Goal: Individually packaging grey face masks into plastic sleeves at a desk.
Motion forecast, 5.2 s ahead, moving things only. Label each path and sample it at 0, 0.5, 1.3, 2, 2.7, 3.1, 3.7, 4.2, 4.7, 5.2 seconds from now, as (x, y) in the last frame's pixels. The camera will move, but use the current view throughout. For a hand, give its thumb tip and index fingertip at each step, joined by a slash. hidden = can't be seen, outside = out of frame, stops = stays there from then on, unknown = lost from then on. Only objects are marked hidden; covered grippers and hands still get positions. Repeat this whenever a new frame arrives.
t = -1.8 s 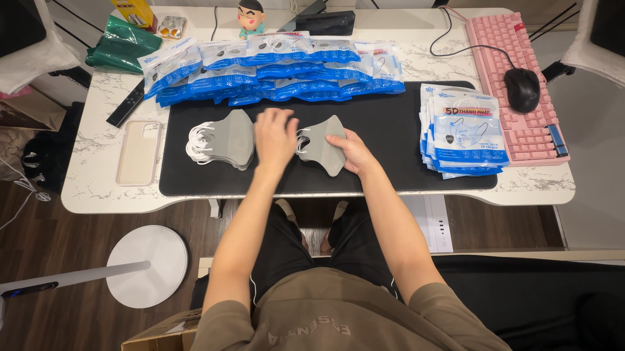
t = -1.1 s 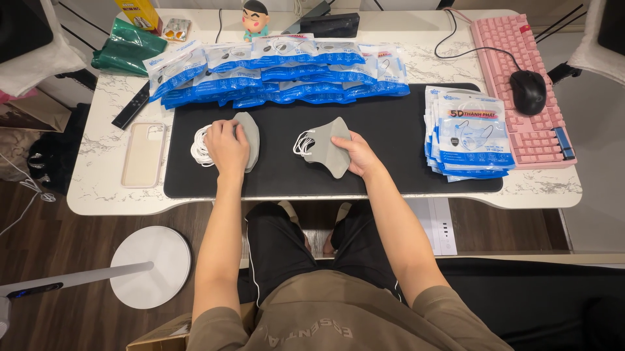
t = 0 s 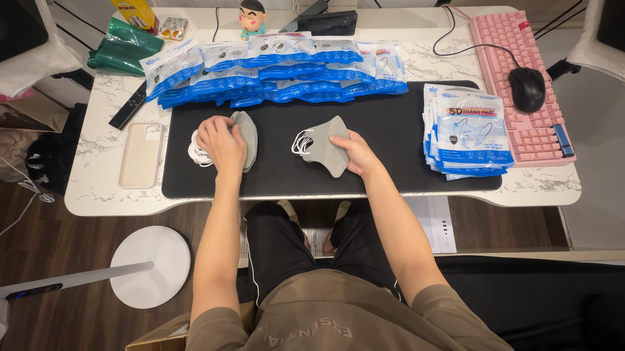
grey face mask: (241, 138) (243, 138) (278, 141) (333, 147) (332, 147) hidden hidden hidden hidden hidden
grey face mask: hidden hidden (233, 145) (233, 145) (233, 145) (233, 145) (233, 145) (233, 145) (245, 142) (246, 143)
left hand: (235, 127)/(231, 125) (228, 126)/(228, 127) (270, 117)/(273, 112) (329, 128)/(328, 122) (328, 128)/(322, 122) (260, 116)/(258, 116) (236, 125)/(232, 124) (236, 126)/(228, 120) (236, 127)/(230, 126) (231, 126)/(232, 121)
right hand: (327, 138)/(325, 132) (327, 138)/(325, 132) (332, 130)/(325, 129) (347, 117)/(329, 123) (328, 138)/(325, 132) stops

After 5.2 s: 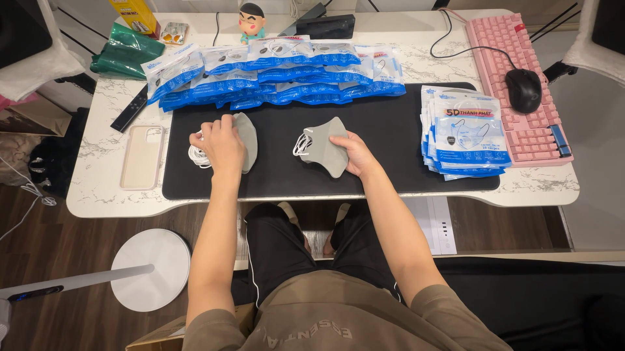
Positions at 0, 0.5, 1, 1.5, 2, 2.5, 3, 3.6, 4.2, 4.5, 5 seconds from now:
grey face mask: (244, 140) (304, 140) (332, 145) (335, 147) (332, 149) hidden hidden hidden hidden hidden hidden
left hand: (231, 128)/(232, 123) (304, 126)/(302, 118) (327, 132)/(326, 124) (327, 134)/(326, 126) (327, 134)/(320, 126) (247, 121)/(245, 119) (234, 129)/(228, 124) (237, 128)/(230, 124) (239, 131)/(230, 129) (240, 131)/(227, 123) (240, 132)/(229, 129)
right hand: (328, 137)/(324, 131) (341, 118)/(327, 126) (344, 122)/(327, 127) (342, 122)/(326, 125) (326, 141)/(323, 134) stops

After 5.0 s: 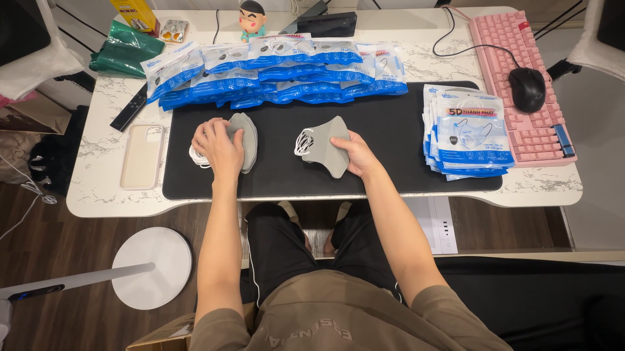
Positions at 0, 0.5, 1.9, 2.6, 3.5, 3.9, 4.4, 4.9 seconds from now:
grey face mask: (242, 140) (245, 141) (334, 147) (329, 149) hidden hidden hidden hidden
left hand: (240, 131)/(229, 128) (236, 128)/(227, 132) (330, 136)/(327, 124) (313, 123)/(299, 111) (239, 127)/(231, 124) (240, 128)/(232, 125) (241, 131)/(230, 126) (238, 125)/(234, 121)
right hand: (328, 139)/(326, 132) (327, 140)/(323, 132) (344, 122)/(327, 125) (326, 142)/(326, 133) stops

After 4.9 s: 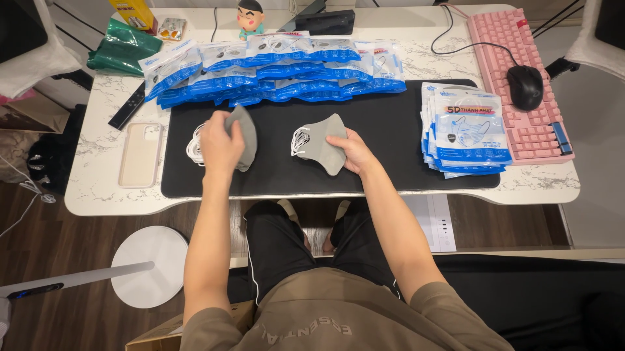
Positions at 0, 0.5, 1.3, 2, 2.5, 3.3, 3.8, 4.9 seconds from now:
bunch of grey face masks: (323, 144) (331, 147) (329, 147) (323, 146) (323, 146) (324, 145) (324, 145) (332, 154)
grey face mask: (241, 136) (325, 146) (328, 145) (324, 148) hidden hidden hidden hidden
grey face mask: hidden (230, 141) (230, 141) (230, 141) (230, 141) (238, 139) (239, 139) (324, 145)
left hand: (236, 124)/(231, 119) (328, 134)/(323, 127) (328, 135)/(319, 126) (251, 115)/(246, 119) (242, 127)/(229, 120) (233, 130)/(229, 124) (235, 131)/(226, 124) (314, 122)/(319, 123)
right hand: (324, 138)/(323, 130) (340, 118)/(325, 123) (325, 137)/(320, 130) (325, 140)/(324, 133) (325, 139)/(324, 132) (326, 138)/(324, 131) (327, 139)/(325, 130) (333, 129)/(325, 129)

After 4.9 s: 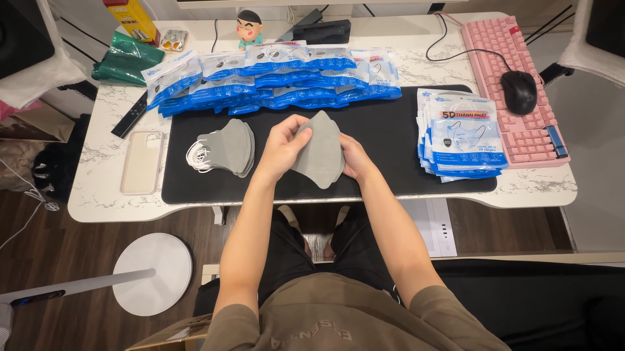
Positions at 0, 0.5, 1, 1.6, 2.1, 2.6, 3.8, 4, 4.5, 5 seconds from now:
bunch of grey face masks: (330, 159) (330, 154) (329, 151) (306, 148) (322, 147) (323, 145) (320, 133) stops
grey face mask: (316, 149) (329, 150) (326, 145) hidden hidden hidden hidden hidden hidden hidden
blue and white plastic sleeve: (466, 133) (466, 133) (466, 133) (466, 133) (471, 131) (462, 130) (372, 156) (374, 167) (380, 168) (383, 168)
left hand: (310, 128)/(316, 129) (323, 136)/(320, 132) (320, 135)/(316, 131) (345, 126)/(343, 113) (453, 118)/(427, 112) (428, 119)/(420, 111) (374, 135)/(398, 117) (381, 148)/(390, 144) (391, 142)/(398, 143) (401, 145)/(403, 146)
right hand: (331, 135)/(323, 135) (340, 125)/(324, 129) (324, 145)/(320, 134) (322, 144)/(320, 136) (327, 140)/(324, 134) (330, 140)/(328, 135) (364, 187)/(362, 179) (371, 193)/(367, 184) (379, 205)/(375, 195) (382, 205)/(378, 195)

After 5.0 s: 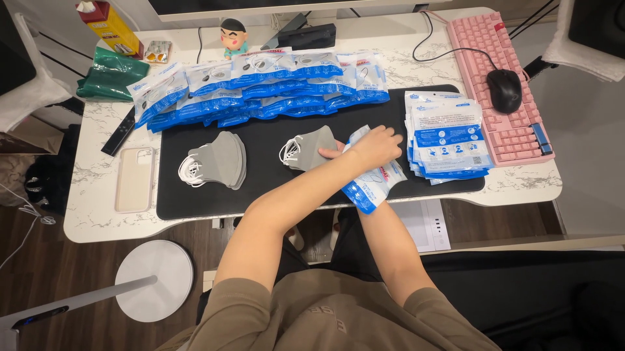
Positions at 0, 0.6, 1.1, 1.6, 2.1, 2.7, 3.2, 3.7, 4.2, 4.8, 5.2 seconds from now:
bunch of grey face masks: (311, 149) (309, 146) (307, 155) (310, 156) (311, 156) (311, 157) (307, 148) (317, 153) (327, 143) (322, 152) (327, 151)
blue and white plastic sleeve: (372, 175) (380, 176) (361, 166) (369, 165) (370, 165) (369, 165) (370, 166) (279, 155) (289, 169) stops
grey face mask: hidden (415, 127) (235, 129) (208, 148) (181, 139) (219, 159) stops
left hand: (387, 153)/(390, 155) (409, 140)/(409, 119) (239, 114)/(230, 110) (198, 134)/(197, 137) (153, 141)/(167, 139) (220, 161)/(234, 144) (353, 162)/(333, 144) (276, 126)/(286, 133) (325, 168)/(305, 124) (316, 173)/(304, 138) (308, 169)/(308, 166)
right hand: (371, 216)/(367, 204) (336, 171)/(335, 162) (309, 145)/(309, 138) (311, 146)/(310, 137) (312, 147)/(310, 137) (311, 147)/(309, 138) (310, 147)/(308, 139) (320, 148)/(315, 138) (313, 153)/(311, 144) (310, 159)/(311, 148) (327, 153)/(326, 143)

